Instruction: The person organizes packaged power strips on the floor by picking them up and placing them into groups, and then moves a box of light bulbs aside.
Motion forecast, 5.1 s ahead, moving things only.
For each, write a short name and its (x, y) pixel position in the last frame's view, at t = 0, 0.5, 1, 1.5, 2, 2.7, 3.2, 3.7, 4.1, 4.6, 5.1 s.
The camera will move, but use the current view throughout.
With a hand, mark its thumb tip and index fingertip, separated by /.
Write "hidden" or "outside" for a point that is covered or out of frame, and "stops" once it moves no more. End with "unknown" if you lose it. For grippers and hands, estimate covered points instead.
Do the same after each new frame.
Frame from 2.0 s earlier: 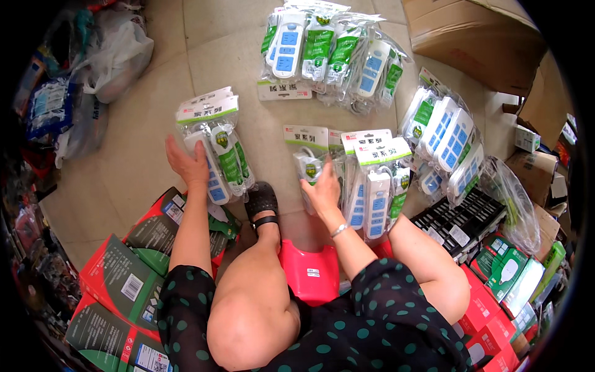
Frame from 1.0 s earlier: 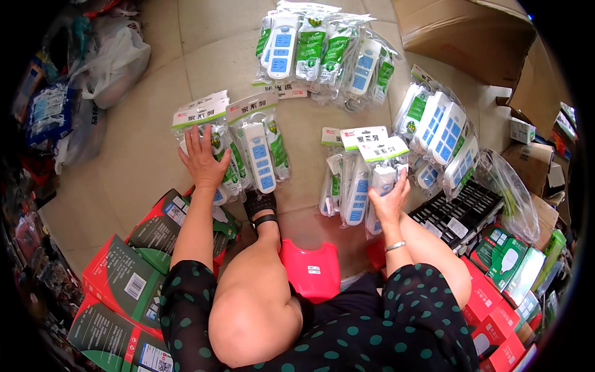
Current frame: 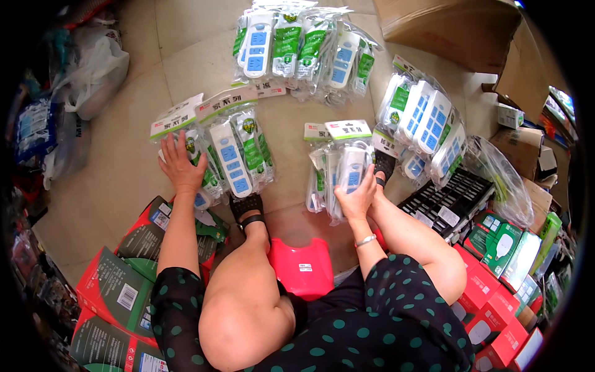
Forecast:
packaged white power strip: (351, 167) (227, 148) (237, 146) (237, 146) (237, 146) (237, 146) hidden hidden hidden hidden hidden
packaged white power strip: hidden (341, 177) (335, 170) (194, 167) (201, 164) hidden hidden hidden hidden hidden hidden
packaged white power strip: hidden hidden hidden (327, 172) (321, 171) (188, 169) (188, 169) hidden hidden hidden hidden
packaged white power strip: hidden hidden hidden hidden hidden (324, 169) (255, 148) (209, 149) (227, 153) stops
packaged white power strip: (271, 43) (271, 43) (271, 43) (271, 43) (271, 43) (271, 43) (271, 43) (271, 43) (271, 43) (271, 35) (193, 39)
left hand: (200, 155)/(180, 132) (201, 156)/(176, 138) (195, 155)/(174, 137) (175, 146)/(150, 134) (181, 144)/(153, 133) (152, 137)/(147, 136) (143, 140)/(136, 141) (149, 138)/(128, 148) (177, 86)/(144, 72) (264, 67)/(236, 43) (188, 65)/(167, 54)
right hand: (335, 187)/(372, 164) (228, 182)/(238, 147) (321, 189)/(356, 161) (240, 186)/(255, 151) (318, 177)/(340, 158) (304, 185)/(341, 165) (248, 189)/(282, 138) (222, 194)/(233, 140) (402, 146)/(410, 110) (350, 152)/(350, 137) (366, 159)/(364, 148)

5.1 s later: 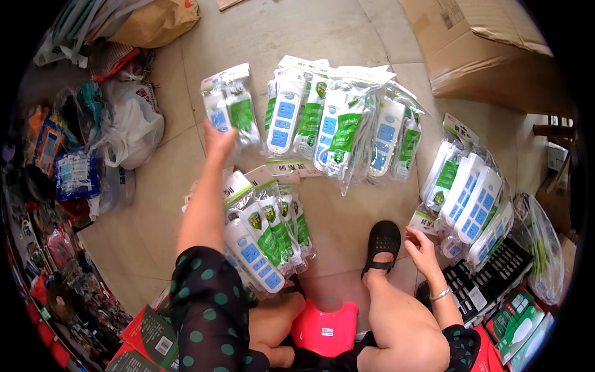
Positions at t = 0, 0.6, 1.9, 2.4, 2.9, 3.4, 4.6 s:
packaged white power strip: hidden hidden (237, 105) (230, 116) (230, 116) hidden hidden
packaged white power strip: (340, 130) (340, 130) (340, 130) (340, 130) (274, 113) (222, 112) (227, 123)
left hand: (231, 131)/(209, 116) (307, 124)/(292, 114) (240, 116)/(242, 111) (328, 148)/(300, 109) (249, 147)/(261, 133) (251, 146)/(215, 125) (317, 145)/(295, 115)

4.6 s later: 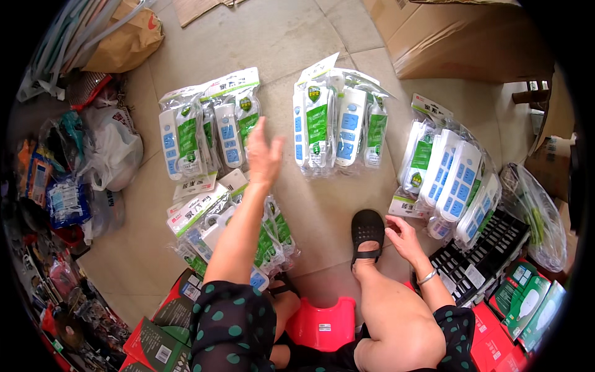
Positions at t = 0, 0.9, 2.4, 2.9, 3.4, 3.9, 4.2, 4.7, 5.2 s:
packaged white power strip: (359, 126) (359, 126) (337, 117) (227, 125) (227, 125) hidden hidden hidden hidden
packaged white power strip: hidden hidden hidden (358, 123) (354, 115) (220, 123) (220, 128) stops
packaged white power strip: hidden hidden hidden hidden hidden (351, 136) (347, 133) (339, 116) (184, 143)
left hand: (281, 144)/(256, 118) (316, 153)/(278, 123) (329, 150)/(306, 125) (274, 151)/(256, 127) (349, 149)/(321, 117) (237, 154)/(208, 131) (347, 166)/(324, 138) (326, 161)/(305, 138) (204, 158)/(199, 160)

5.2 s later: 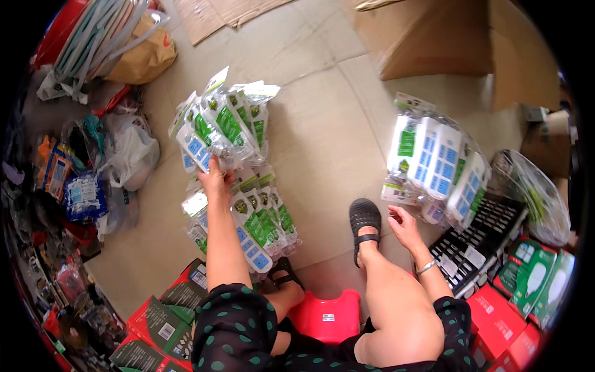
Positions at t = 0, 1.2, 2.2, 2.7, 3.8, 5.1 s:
packaged white power strip: (201, 141) (213, 144) stops
packaged wide power strip: (468, 190) (470, 185) (354, 167) (351, 165) hidden hidden
packaged wide power strip: (444, 163) (444, 163) (444, 163) (450, 158) (349, 167) hidden
packaged wide power strip: hidden (426, 151) (426, 151) (426, 151) (429, 146) (311, 163)
left hand: (218, 153)/(213, 157) (317, 232)/(320, 216) (307, 235)/(312, 224) (333, 218)/(352, 208) (353, 193)/(339, 178) (303, 183)/(294, 177)
right hand: (391, 219)/(391, 207) (461, 206)/(472, 205) (360, 202)/(369, 187) (431, 181)/(460, 156) (409, 168)/(445, 151) (373, 182)/(399, 158)

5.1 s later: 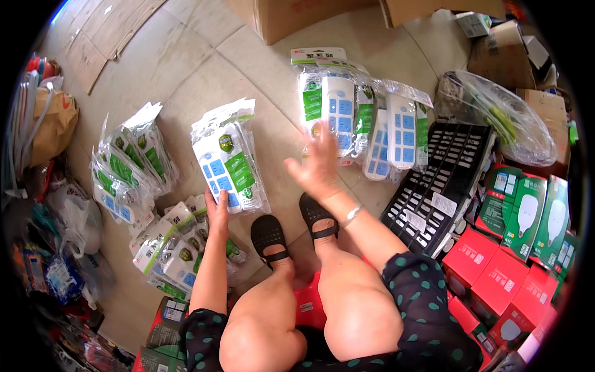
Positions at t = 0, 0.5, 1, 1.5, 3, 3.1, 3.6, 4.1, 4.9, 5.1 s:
packaged wide power strip: (345, 113) (357, 103) (271, 146) (225, 183) hidden hidden hidden hidden hidden hidden
packaged wide power strip: (313, 109) (313, 109) (313, 109) (331, 103) (221, 174) (226, 172) (208, 169) stops
packaged wide power strip: hidden hidden hidden hidden (326, 102) (330, 101) (265, 144) (270, 145) hidden hidden
packaged wide power strip: (406, 128) (406, 128) (406, 128) (406, 128) (406, 128) (406, 128) (406, 128) (417, 127) (279, 147) (279, 147)
left hand: (224, 188)/(216, 183) (234, 188)/(215, 179) (210, 192)/(212, 180) (220, 183)/(213, 177) (219, 189)/(187, 176) (244, 194)/(206, 169) (253, 203)/(245, 180) (245, 201)/(237, 177) stops
right hand: (291, 163)/(309, 127) (346, 132)/(374, 108) (307, 182)/(314, 152) (326, 132)/(356, 117) (325, 135)/(352, 119) (331, 135)/(354, 118) (280, 186)/(292, 150) (398, 148)/(426, 139) (297, 169)/(315, 147) (379, 156)/(405, 148)

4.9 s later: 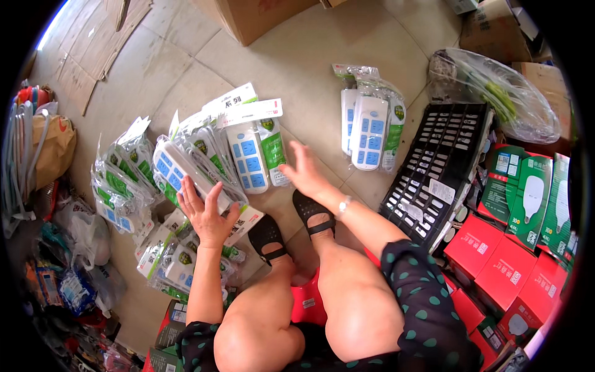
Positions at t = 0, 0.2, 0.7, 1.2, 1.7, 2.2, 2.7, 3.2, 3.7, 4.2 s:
packaged wide power strip: (376, 130) (378, 128) (370, 125) (256, 149) (258, 151) hidden hidden hidden hidden hidden
packaged wide power strip: hidden hidden hidden (374, 121) (370, 118) (272, 141) (258, 152) (258, 152) hidden hidden
packaged wide power strip: (349, 116) (349, 116) (349, 116) (349, 116) (349, 116) (349, 116) (366, 114) (319, 120) (255, 151) (256, 151)
left hand: (230, 203)/(218, 184) (231, 203)/(218, 184) (232, 202)/(219, 183) (234, 201)/(221, 183) (229, 203)/(217, 185) (233, 202)/(219, 184) (233, 202)/(220, 185) (230, 203)/(217, 186) (199, 194)/(174, 191) (216, 222)/(182, 202)
right hand: (283, 167)/(298, 143) (366, 145)/(394, 134) (384, 145)/(394, 143) (282, 164)/(292, 154) (370, 136)/(383, 134) (301, 168)/(306, 156) (365, 134)/(385, 131) (337, 162)/(336, 148) (284, 182)/(298, 149) (291, 192)/(302, 152)

